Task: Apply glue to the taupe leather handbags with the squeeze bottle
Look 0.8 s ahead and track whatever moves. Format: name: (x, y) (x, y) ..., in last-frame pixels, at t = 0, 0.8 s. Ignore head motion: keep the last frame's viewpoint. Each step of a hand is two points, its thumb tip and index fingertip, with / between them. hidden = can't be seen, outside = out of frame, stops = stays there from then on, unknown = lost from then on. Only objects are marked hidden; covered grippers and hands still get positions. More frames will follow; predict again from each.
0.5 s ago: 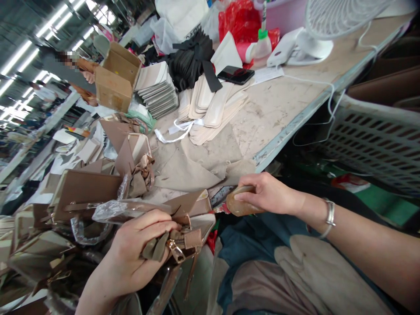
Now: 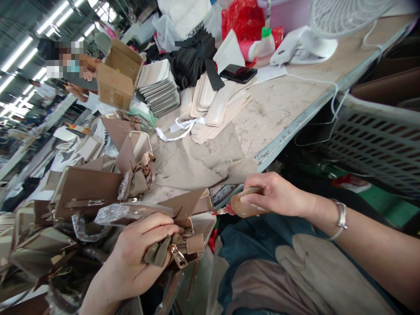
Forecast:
amber glue squeeze bottle with red nozzle: (245, 204) (240, 213)
taupe leather handbag: (176, 234) (175, 248)
left hand: (167, 243)/(182, 232) (169, 295)/(195, 269)
right hand: (241, 199)/(248, 200) (243, 212)/(253, 216)

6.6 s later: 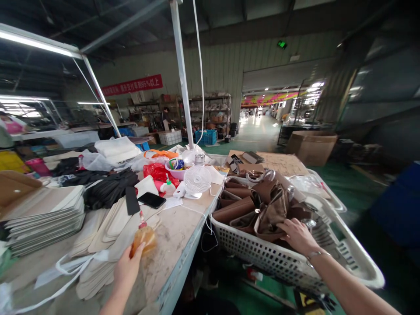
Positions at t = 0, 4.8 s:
amber glue squeeze bottle with red nozzle: (144, 240) outside

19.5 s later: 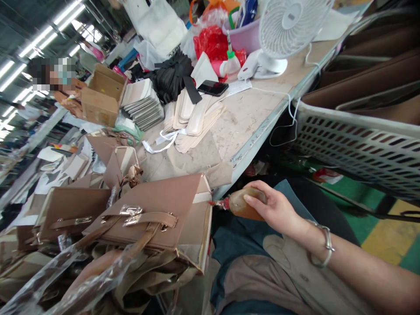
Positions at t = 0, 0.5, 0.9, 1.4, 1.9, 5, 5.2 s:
amber glue squeeze bottle with red nozzle: (245, 203) (240, 201) (237, 197) (241, 200) (237, 195) (240, 159) (235, 150)
taupe leather handbag: hidden hidden hidden (156, 184) (158, 179) (168, 165) (173, 166)
right hand: (245, 196)/(244, 191) (241, 194)/(239, 189) (241, 192)/(233, 187) (247, 201)/(239, 196) (245, 197)/(236, 191) (243, 158)/(240, 153) (243, 149)/(239, 143)

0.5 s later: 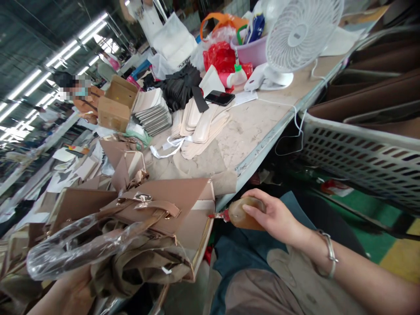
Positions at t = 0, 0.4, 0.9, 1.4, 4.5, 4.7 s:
amber glue squeeze bottle with red nozzle: (245, 213) (241, 208) (245, 211) (241, 206) (245, 170) (241, 161)
taupe leather handbag: hidden hidden (163, 191) (165, 186) (175, 172) (179, 174)
right hand: (246, 205)/(243, 200) (245, 203)/(238, 197) (252, 213)/(243, 207) (249, 208)/(241, 202) (249, 170)/(246, 165) (249, 161)/(245, 156)

